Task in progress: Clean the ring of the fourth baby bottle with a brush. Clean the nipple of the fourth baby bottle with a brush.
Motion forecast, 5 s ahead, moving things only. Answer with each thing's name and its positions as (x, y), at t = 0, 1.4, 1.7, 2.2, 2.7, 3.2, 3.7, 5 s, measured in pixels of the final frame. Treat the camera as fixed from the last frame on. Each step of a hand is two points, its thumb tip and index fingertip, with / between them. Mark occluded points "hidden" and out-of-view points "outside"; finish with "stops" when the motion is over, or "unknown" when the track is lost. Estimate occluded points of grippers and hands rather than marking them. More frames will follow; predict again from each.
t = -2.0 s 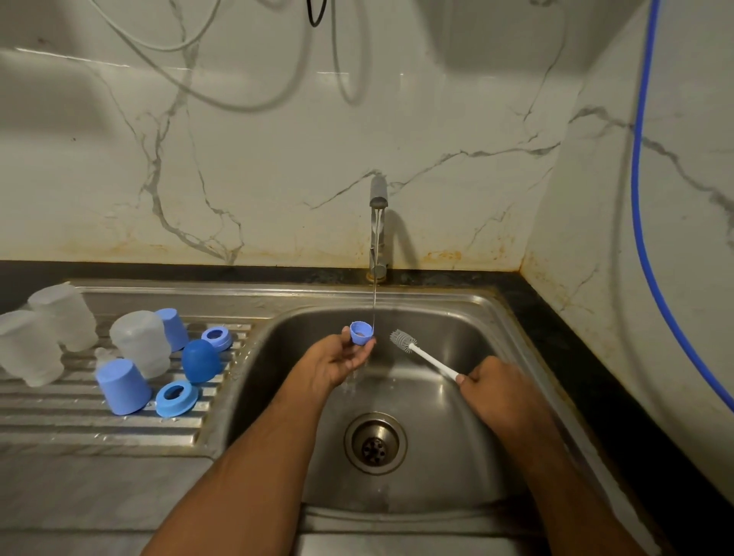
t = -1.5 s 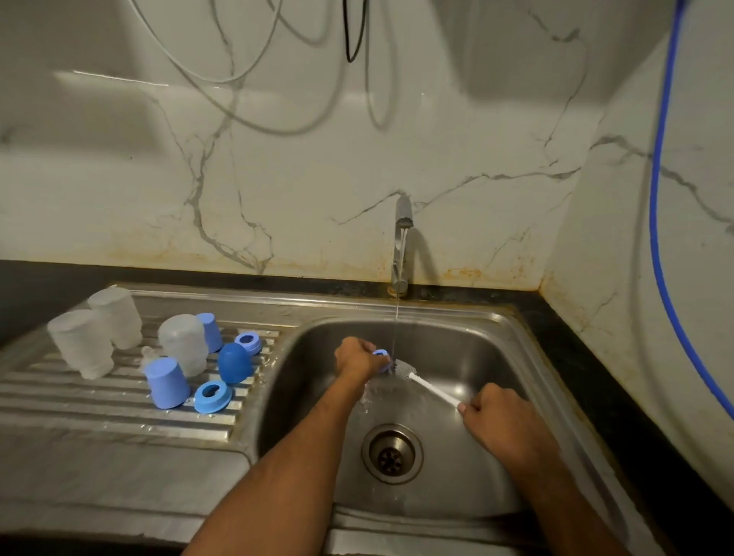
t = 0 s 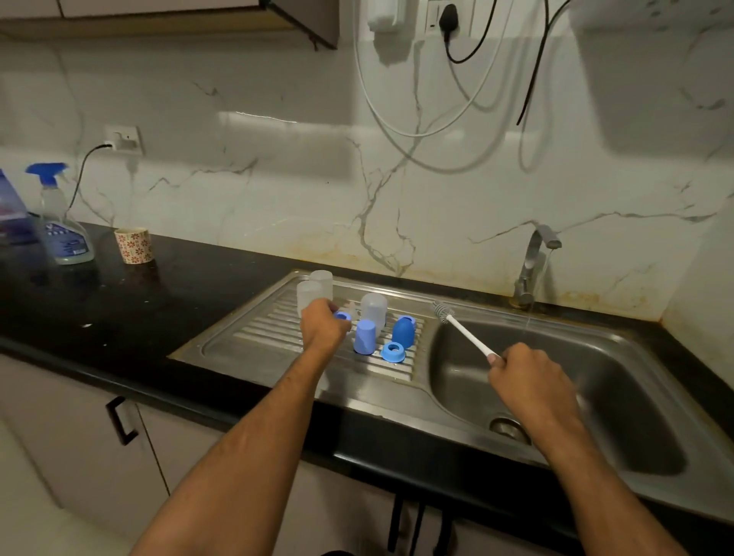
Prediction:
periwinkle blue bottle ring: (342, 318) (331, 340) (324, 339) stops
clear bottle nipple: hidden hidden hidden hidden hidden hidden (515, 463) (515, 348)
white and grey bottle brush: (490, 353) (480, 354) (498, 355) (578, 372) (618, 383) (594, 382) (587, 390) (593, 389)
left hand: (348, 324)/(337, 312) (336, 321)/(322, 315) (352, 304)/(338, 295) (429, 314)/(418, 300) (501, 358)/(495, 342) (516, 423)/(521, 416) (514, 456)/(523, 460) (507, 361)/(515, 354)
right hand: (495, 352)/(506, 369) (483, 351)/(494, 367) (501, 353)/(513, 367) (580, 367)/(594, 385) (624, 378)/(634, 393) (599, 380)/(611, 395) (590, 386)/(604, 401) (599, 381)/(610, 395)

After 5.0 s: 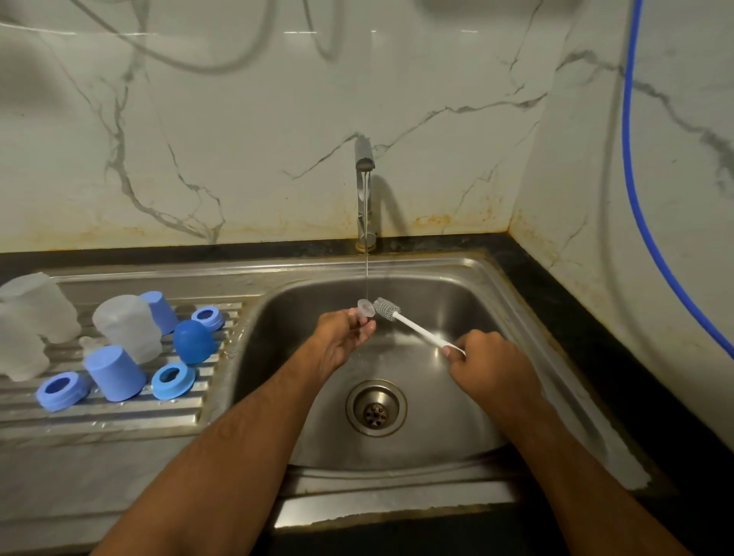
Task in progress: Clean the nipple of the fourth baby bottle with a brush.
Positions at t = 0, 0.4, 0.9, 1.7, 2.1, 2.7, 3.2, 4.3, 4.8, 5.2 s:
clear bottle nipple: (365, 310) (337, 309) (326, 291) (325, 299) (335, 295) (332, 294) (334, 279) (338, 281) (334, 282) (335, 289)
white and grey bottle brush: (447, 346) (439, 353) (415, 326) (416, 333) (406, 338) (407, 333) (410, 346) (412, 349) (408, 353) (415, 349)
left hand: (359, 327)/(364, 318) (336, 308)/(335, 303) (324, 291)/(325, 288) (325, 285)/(335, 293) (328, 288)/(337, 285) (328, 283)/(337, 286) (328, 270)/(338, 273) (336, 271)/(346, 277) (332, 271)/(342, 276) (331, 280)/(340, 282)
right hand: (451, 338)/(465, 348) (439, 346)/(449, 351) (412, 322)/(426, 337) (411, 332)/(421, 334) (406, 334)/(407, 350) (407, 331)/(410, 347) (407, 332)/(396, 352) (407, 333)/(396, 354) (400, 338)/(385, 357) (410, 335)/(400, 360)

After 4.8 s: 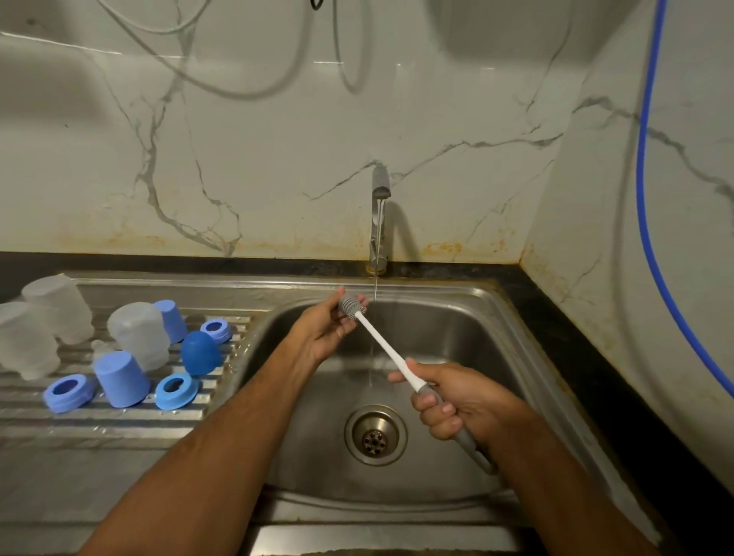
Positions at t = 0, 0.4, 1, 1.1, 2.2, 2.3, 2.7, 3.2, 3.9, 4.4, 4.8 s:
clear bottle nipple: (346, 303) (346, 309) (341, 316) (341, 319) (349, 331) (339, 327) (341, 332) (349, 326) (344, 325) (344, 323) (354, 325)
white and grey bottle brush: (415, 381) (423, 377) (449, 382) (447, 379) (403, 374) (403, 378) (434, 370) (405, 372) (405, 370) (430, 371) (404, 364)
left hand: (345, 291)/(354, 297) (344, 300)/(352, 303) (335, 306)/(342, 308) (342, 309)/(348, 308) (348, 336)/(348, 330) (339, 330)/(341, 323) (340, 336)/(349, 323) (351, 327)/(354, 322) (347, 322)/(352, 319) (341, 323)/(342, 316) (359, 327)/(362, 322)
right hand: (408, 364)/(392, 383) (418, 362)/(407, 386) (445, 366)/(434, 390) (445, 365)/(434, 389) (404, 369)/(411, 394) (405, 372)/(410, 394) (435, 366)/(441, 390) (404, 365)/(411, 392) (405, 364)/(415, 390) (434, 367)/(440, 395) (404, 360)/(415, 388)

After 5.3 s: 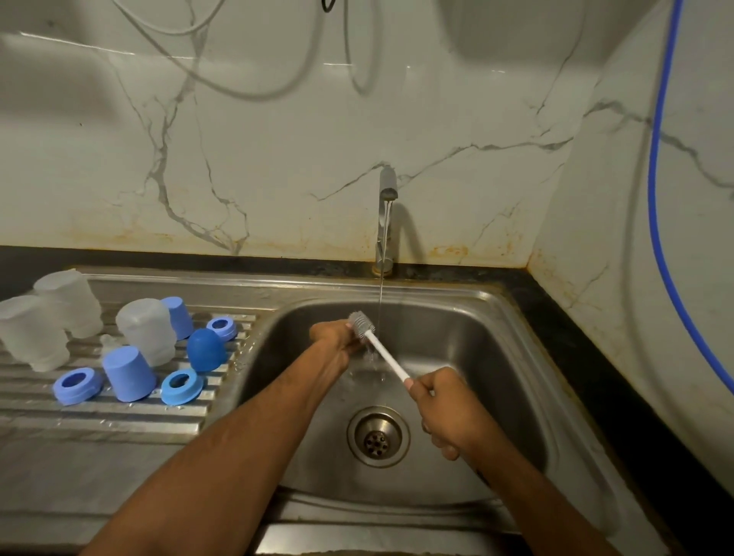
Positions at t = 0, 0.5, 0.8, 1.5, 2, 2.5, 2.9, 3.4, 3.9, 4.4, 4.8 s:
clear bottle nipple: (354, 329) (381, 342) (377, 341) (378, 327) (368, 338) (341, 331) (302, 331) (170, 346) (61, 385) (70, 375) (69, 377)
white and grey bottle brush: (407, 379) (440, 366) (437, 366) (437, 365) (437, 384) (422, 389) (384, 407) (226, 480) (53, 493) (46, 462) (66, 455)
left hand: (351, 330)/(356, 326) (385, 340)/(384, 331) (377, 340)/(378, 331) (376, 334)/(384, 335) (366, 333)/(364, 328) (342, 327)/(342, 324) (289, 332)/(286, 329) (135, 374)/(119, 375) outside (9, 388)/(2, 382) outside
right hand: (409, 374)/(415, 400) (441, 363)/(449, 390) (439, 363)/(447, 390) (438, 362)/(444, 390) (431, 384)/(443, 397) (417, 391)/(429, 406) (379, 407)/(400, 435) (226, 480)/(254, 490) (61, 490)/(109, 492) (53, 457)/(91, 466) (65, 454)/(108, 462)

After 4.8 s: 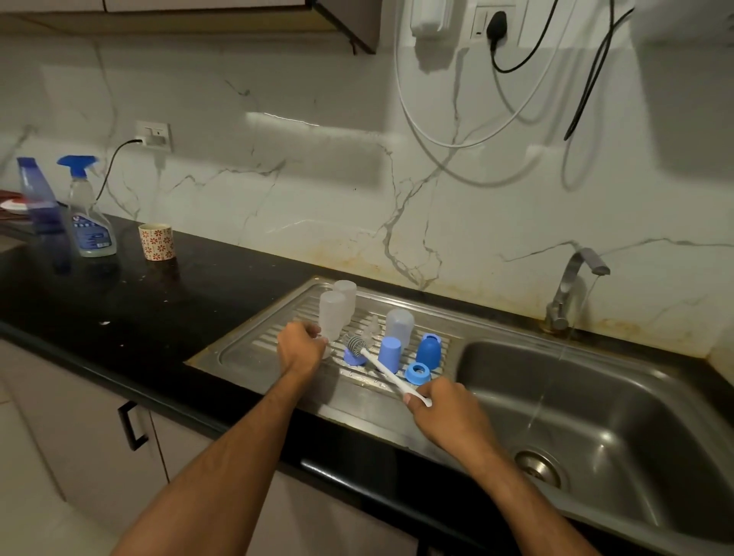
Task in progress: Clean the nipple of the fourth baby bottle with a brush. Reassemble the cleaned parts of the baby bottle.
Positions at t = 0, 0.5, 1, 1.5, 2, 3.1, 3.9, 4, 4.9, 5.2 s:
white and grey bottle brush: (408, 390) (482, 405) (700, 434) outside outside outside outside stops
left hand: (327, 341)/(318, 332) (352, 335)/(353, 323) (476, 341)/(473, 329) (594, 382)/(598, 374) (619, 394)/(626, 392) (597, 386)/(601, 378) (554, 353)/(554, 356) (549, 350)/(546, 354) (559, 321)/(569, 328) (558, 330)/(561, 330)
right hand: (404, 389)/(417, 404) (463, 397)/(467, 409) (628, 427)/(635, 428) outside outside outside (562, 341)/(561, 349) (562, 347)/(562, 351) (558, 371)/(549, 365) (560, 373)/(555, 372)

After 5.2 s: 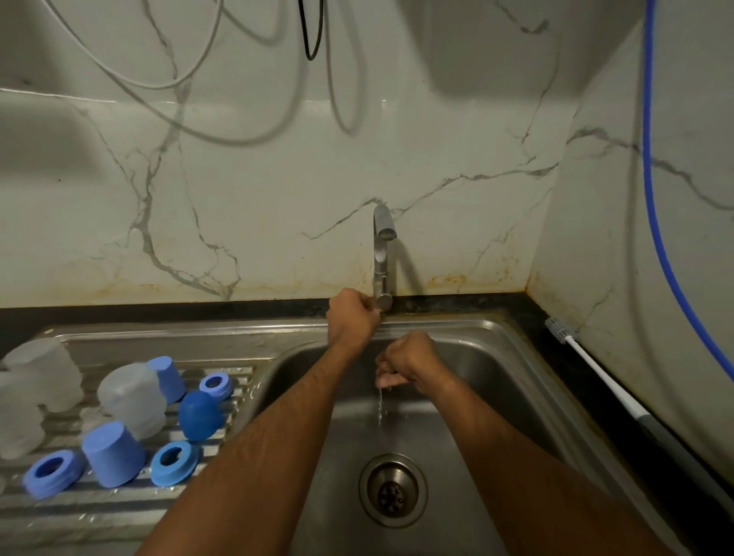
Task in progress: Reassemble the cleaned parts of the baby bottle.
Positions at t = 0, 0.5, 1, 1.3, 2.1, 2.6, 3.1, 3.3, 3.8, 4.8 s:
periwinkle blue bottle ring: (53, 473) (53, 473) (53, 473) (53, 473) hidden hidden (28, 478) (82, 460) (359, 337) (401, 368)
clear bottle nipple: outside outside outside outside hidden hidden outside (29, 447) (270, 333) (373, 375)
left hand: (373, 312)/(376, 311) (365, 371)/(358, 365) (290, 400)/(287, 395) (151, 427)/(164, 420) outside outside outside outside/(17, 446) (271, 351)/(285, 335) (372, 380)/(370, 378)
right hand: (385, 364)/(381, 363) (378, 382)/(385, 375) (326, 429)/(324, 430) (197, 455)/(198, 454) outside outside outside (42, 506)/(40, 474) (361, 367)/(354, 327) (392, 390)/(402, 357)

